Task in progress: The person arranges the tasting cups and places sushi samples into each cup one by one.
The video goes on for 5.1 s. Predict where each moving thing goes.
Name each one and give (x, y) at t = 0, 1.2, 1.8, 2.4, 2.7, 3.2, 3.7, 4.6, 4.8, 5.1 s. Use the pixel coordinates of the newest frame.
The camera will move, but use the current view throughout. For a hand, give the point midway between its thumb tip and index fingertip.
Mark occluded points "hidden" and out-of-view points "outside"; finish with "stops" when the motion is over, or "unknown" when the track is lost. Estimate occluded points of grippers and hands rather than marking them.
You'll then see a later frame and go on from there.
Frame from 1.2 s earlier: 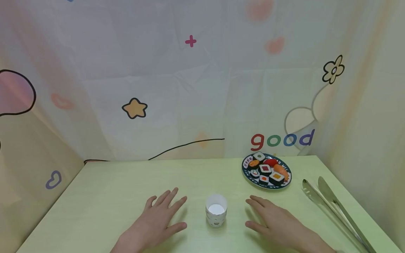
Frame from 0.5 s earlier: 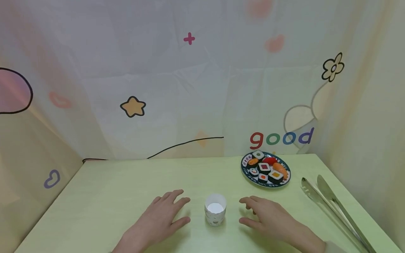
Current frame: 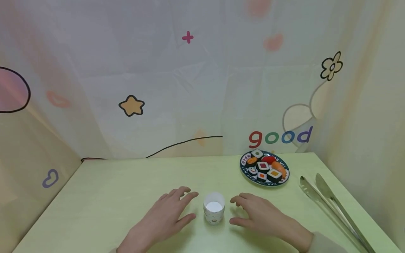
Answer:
white patterned paper cup: (214, 205) (214, 205) (215, 205) (216, 205) (215, 205) (216, 205) (216, 202) (212, 192) (210, 190) (205, 189)
left hand: (199, 199) (209, 204) (208, 207) (208, 207) (208, 206) (209, 204) (210, 203) (206, 194) (204, 192) (200, 190)
right hand: (231, 207) (218, 208) (215, 208) (215, 209) (216, 210) (215, 211) (216, 211) (216, 211) (218, 212) (219, 214)

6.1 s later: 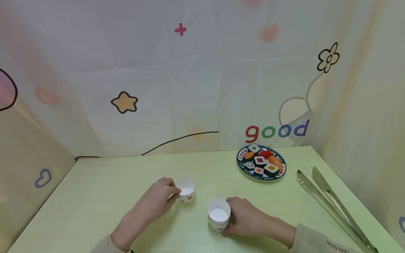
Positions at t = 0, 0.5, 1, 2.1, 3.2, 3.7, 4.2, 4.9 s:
white patterned paper cup: (186, 190) (176, 189) (168, 189) stops
stack of white paper cups: (219, 215) (220, 218) (222, 220) (222, 221) (223, 222) (223, 223) (223, 226) (223, 227)
left hand: (183, 191) (174, 190) (166, 190) (180, 191) (217, 220) (216, 220) (216, 219) (216, 213)

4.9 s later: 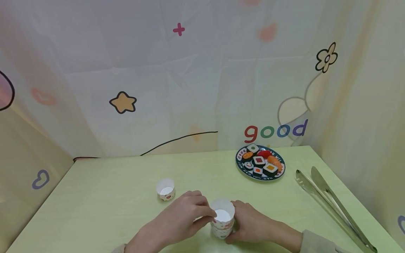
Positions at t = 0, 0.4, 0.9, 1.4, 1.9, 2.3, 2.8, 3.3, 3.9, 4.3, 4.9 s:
white patterned paper cup: (223, 213) (222, 209) (217, 198) (210, 191) (203, 188) (199, 186) (194, 186) (192, 187) stops
left hand: (216, 214) (214, 209) (209, 199) (203, 191) (198, 188) (194, 187) (191, 188) (190, 188) (189, 187) (189, 185) (200, 195)

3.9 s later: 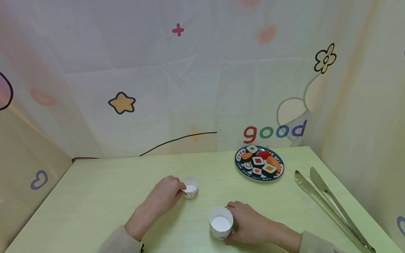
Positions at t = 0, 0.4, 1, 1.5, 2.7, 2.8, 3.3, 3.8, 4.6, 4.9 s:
white patterned paper cup: (221, 221) (221, 221) (221, 221) (221, 221) (221, 221) (221, 221) (222, 220) (222, 217) (222, 208) (220, 202)
left hand: (188, 188) (188, 186) (199, 195) (212, 208) (212, 220) (212, 220) (213, 218) (212, 215) (213, 207) (211, 202)

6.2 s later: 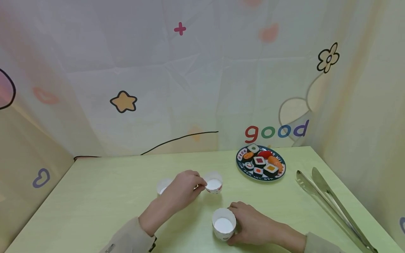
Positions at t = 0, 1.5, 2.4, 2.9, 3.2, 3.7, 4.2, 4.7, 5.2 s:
white patterned paper cup: (224, 222) (224, 222) (225, 223) (229, 223) (231, 224) (233, 224) stops
stack of white paper cups: (224, 224) (224, 224) (225, 225) (229, 226) (231, 226) (233, 227) stops
left hand: (208, 183) (208, 184) (211, 189) (216, 198) (221, 202) (223, 218) (225, 221) stops
right hand: (224, 224) (224, 223) (226, 224) (228, 225) (231, 225) stops

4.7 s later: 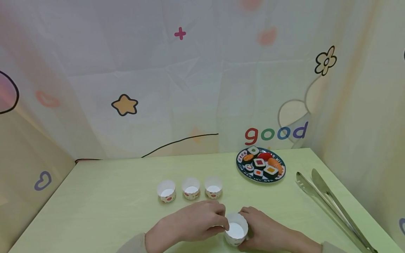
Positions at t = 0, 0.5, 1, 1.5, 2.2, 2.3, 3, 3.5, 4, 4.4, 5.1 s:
white patterned paper cup: (236, 228) (236, 228) (236, 226) (237, 224) (238, 221) (238, 219) (235, 202) (234, 193) (235, 190) (235, 187) (238, 187)
left hand: (226, 223) (226, 224) (226, 222) (226, 219) (226, 216) (226, 214) (226, 199) (227, 192) (228, 189) (229, 185) (231, 184)

